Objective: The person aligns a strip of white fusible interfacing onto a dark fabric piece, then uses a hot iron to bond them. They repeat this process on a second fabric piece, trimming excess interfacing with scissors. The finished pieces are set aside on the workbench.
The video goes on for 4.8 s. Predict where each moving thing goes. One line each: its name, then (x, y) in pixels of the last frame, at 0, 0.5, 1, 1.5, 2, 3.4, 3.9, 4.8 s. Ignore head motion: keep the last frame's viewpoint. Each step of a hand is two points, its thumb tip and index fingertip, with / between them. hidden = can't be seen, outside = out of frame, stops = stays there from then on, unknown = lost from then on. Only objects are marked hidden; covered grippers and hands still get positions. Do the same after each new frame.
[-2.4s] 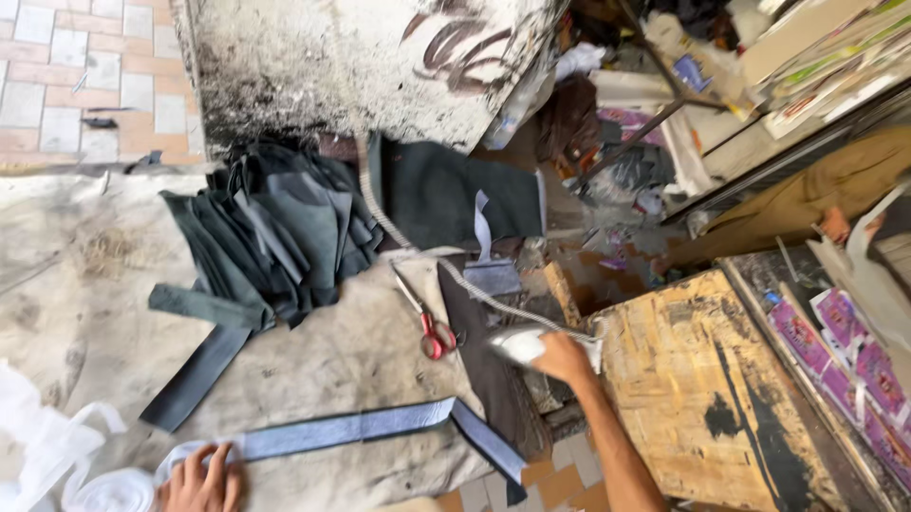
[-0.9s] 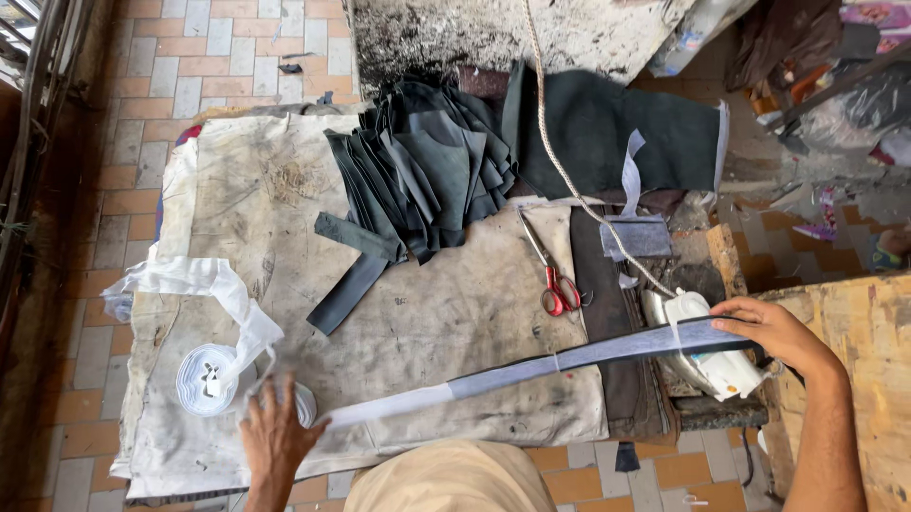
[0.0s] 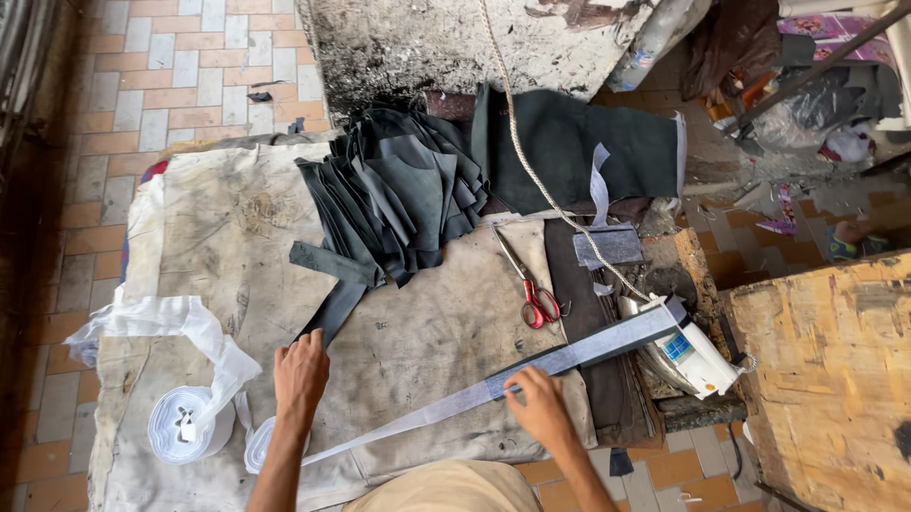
long dark strip with white interfacing: (555, 361) (566, 353) (577, 354) (575, 366) (583, 373) (555, 365) (554, 346) (550, 347)
short dark green fabric strip: (332, 313) (351, 374) (422, 397) (414, 388) stops
left hand: (325, 343)/(320, 324) (367, 390)/(365, 378) (399, 389)/(394, 379) (370, 454)/(361, 439) (349, 419)/(347, 422) (343, 395)/(330, 395) (339, 388)/(325, 380) (361, 409)/(416, 381)
right hand: (508, 395)/(509, 388) (476, 418)/(476, 402) (445, 414)/(448, 387) (508, 403)/(518, 373) (504, 399)/(530, 397) (466, 372)/(498, 354) (469, 370)/(474, 362) (452, 374)/(475, 360)

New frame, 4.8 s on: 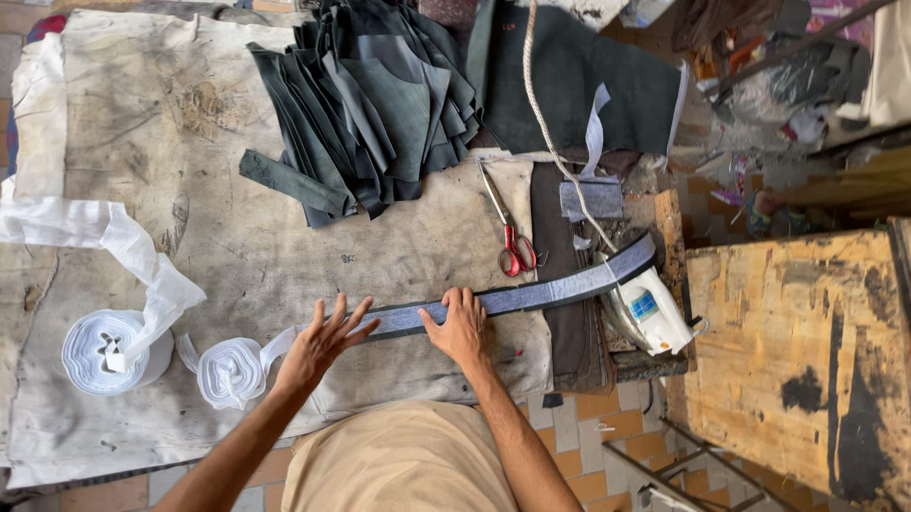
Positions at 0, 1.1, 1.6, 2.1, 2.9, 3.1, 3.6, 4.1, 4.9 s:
white electric iron: (649, 310) (643, 307) (648, 314) (648, 314) (648, 314) (648, 314) (648, 314) (641, 315) (465, 348)
long dark strip with white interfacing: (527, 296) (533, 294) (526, 299) (520, 289) (503, 278) (499, 279) (539, 296) (546, 278) (546, 278)
left hand: (319, 343)/(383, 318) (299, 340)/(404, 317) (353, 334)/(406, 321) (342, 342)/(409, 321) (351, 336)/(406, 319) (348, 342)/(406, 322) (353, 335)/(406, 319) (360, 336)/(407, 321) (346, 335)/(396, 317)
right hand: (420, 313)/(446, 301) (637, 310)/(669, 296) (624, 284)/(634, 254) (558, 272)/(558, 261) (621, 289)/(636, 260) (484, 311)/(475, 297) (503, 330)/(507, 300) (626, 293)/(663, 269) (459, 351)/(483, 309)

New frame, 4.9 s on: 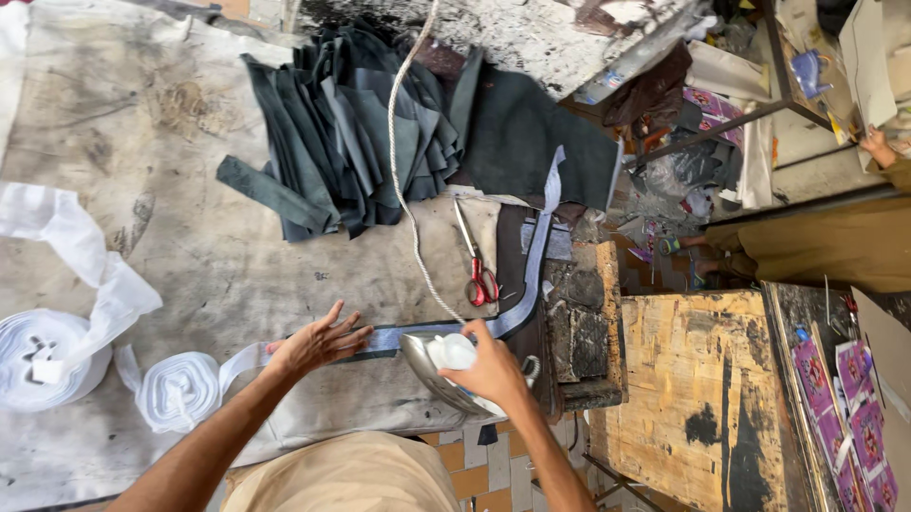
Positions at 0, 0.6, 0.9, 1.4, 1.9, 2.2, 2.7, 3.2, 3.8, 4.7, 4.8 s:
white electric iron: (458, 367) (411, 323) (416, 328) (442, 356) (323, 334) (304, 331) (311, 314) (327, 296) (330, 287) (457, 370) (505, 365)
left hand: (324, 354)/(378, 338) (238, 333)/(283, 289) (243, 323)/(249, 294) (225, 338)/(230, 310) (213, 337)/(217, 302) (206, 331)/(212, 297) (206, 328)/(196, 302) (207, 307)/(200, 282) (207, 289)/(205, 265) (242, 373)/(238, 346) (231, 378)/(227, 352)
right hand: (443, 372)/(468, 333) (392, 332)/(410, 321) (397, 337)/(417, 331) (426, 355)/(446, 345) (310, 353)/(326, 328) (286, 351)/(303, 330) (287, 333)/(295, 314) (302, 305)/(321, 291) (299, 291)/(320, 275) (486, 398)/(472, 370) (521, 392)/(519, 378)

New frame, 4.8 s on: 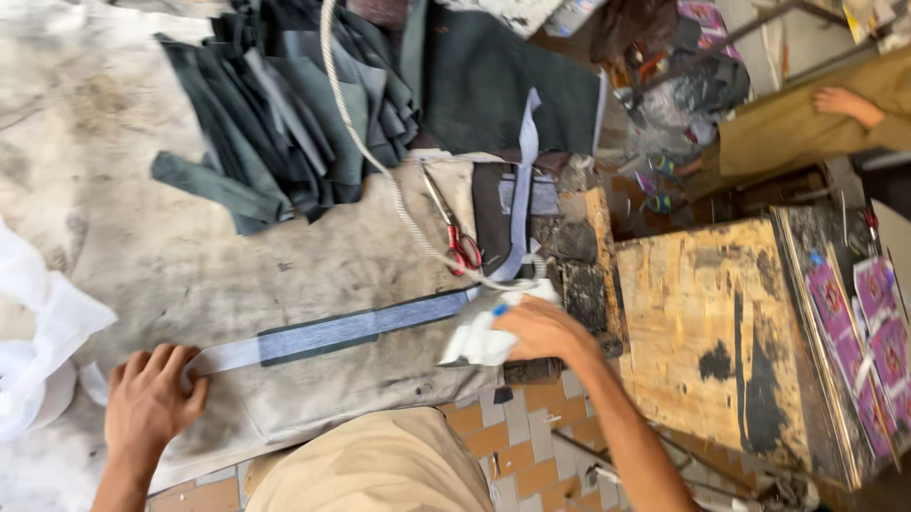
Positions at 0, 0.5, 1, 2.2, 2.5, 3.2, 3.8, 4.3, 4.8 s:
white electric iron: (495, 327) (567, 303) stops
long dark strip with white interfacing: (477, 292) (477, 292) (464, 286) (464, 272) (464, 272) (464, 272) (459, 296) (456, 294) (449, 296)
short dark green fabric strip: (317, 338) (317, 338) (317, 338) (317, 338) (317, 338) (317, 338) (384, 330) (376, 334) (377, 317)
short dark green fabric strip: (216, 188) (216, 188) (216, 188) (216, 188) (190, 169) (283, 336) (270, 328) (270, 328) (280, 319)
left hand: (199, 376)/(192, 350) (186, 372)/(177, 347) (214, 389)/(187, 345) (263, 435)/(294, 391) (240, 423)/(260, 401) (263, 359)/(244, 364) (227, 384)/(198, 363) (210, 359)/(206, 356) (242, 316)/(231, 297)
right hand: (509, 354)/(505, 339) (583, 315)/(572, 306) (461, 300)/(482, 266) (207, 210)/(197, 172) (200, 194)/(189, 167) (310, 318)/(310, 309) (372, 341)/(376, 314) (367, 338)/(379, 328) (353, 308)/(356, 297)

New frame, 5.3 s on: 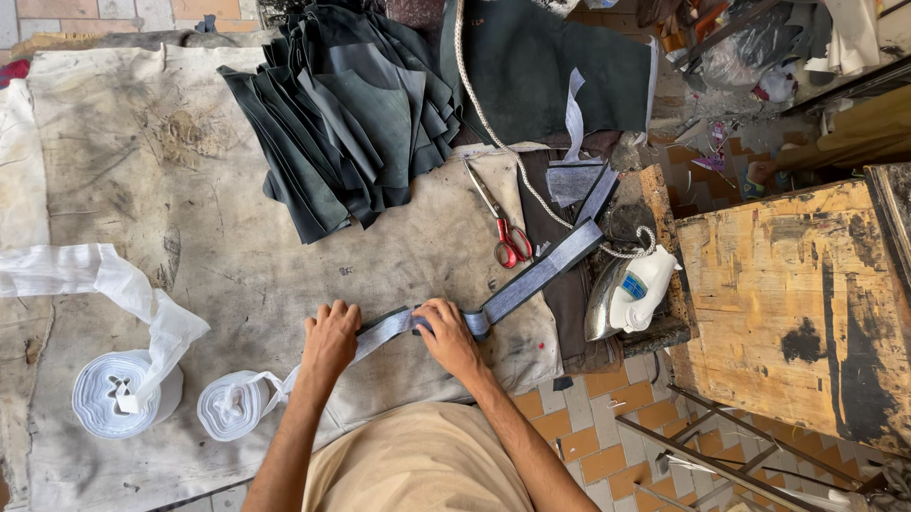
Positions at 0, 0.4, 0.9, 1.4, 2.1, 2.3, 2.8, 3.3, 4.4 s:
short dark green fabric strip: (447, 321) (464, 324) (467, 345) (461, 320) (462, 317) (462, 316) stops
left hand: (347, 324)/(359, 312) (364, 324)/(379, 310) (390, 331)/(410, 323) (389, 324)/(424, 313) (392, 320)/(424, 314) (391, 320)/(424, 314) (395, 319)/(425, 312) (395, 319)/(425, 313) (339, 328)/(353, 306)
right hand: (414, 326)/(412, 310) (429, 328)/(433, 304) (444, 343)/(445, 330) (440, 320)/(436, 320) (438, 313)/(433, 312) (433, 313)/(427, 313) (417, 324)/(426, 315) (422, 328)/(426, 313) (414, 318)/(427, 308)

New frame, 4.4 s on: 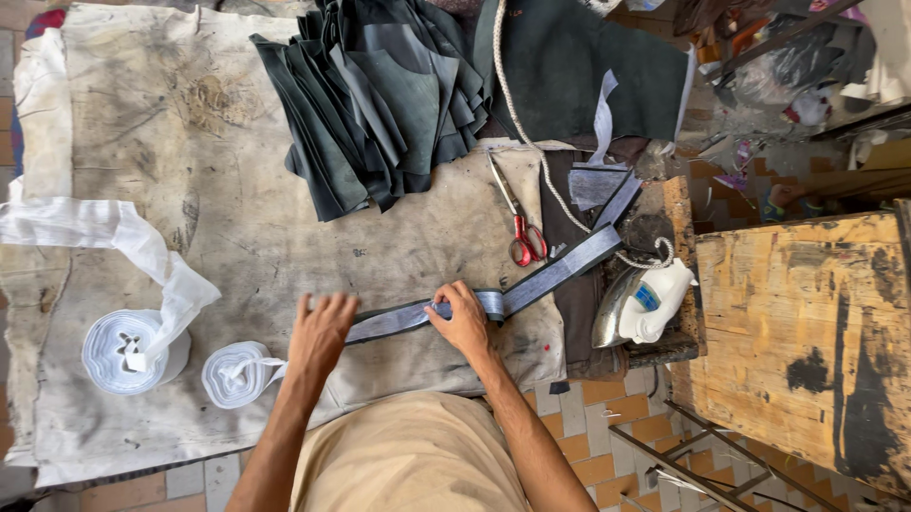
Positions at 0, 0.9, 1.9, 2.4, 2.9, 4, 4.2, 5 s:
left hand: (344, 307)/(359, 286) (321, 333)/(312, 334) (318, 344)/(349, 312) (349, 330)/(394, 297) (343, 337)/(376, 300) (320, 353)/(341, 311) (321, 355)/(339, 310) (354, 341)/(389, 300)

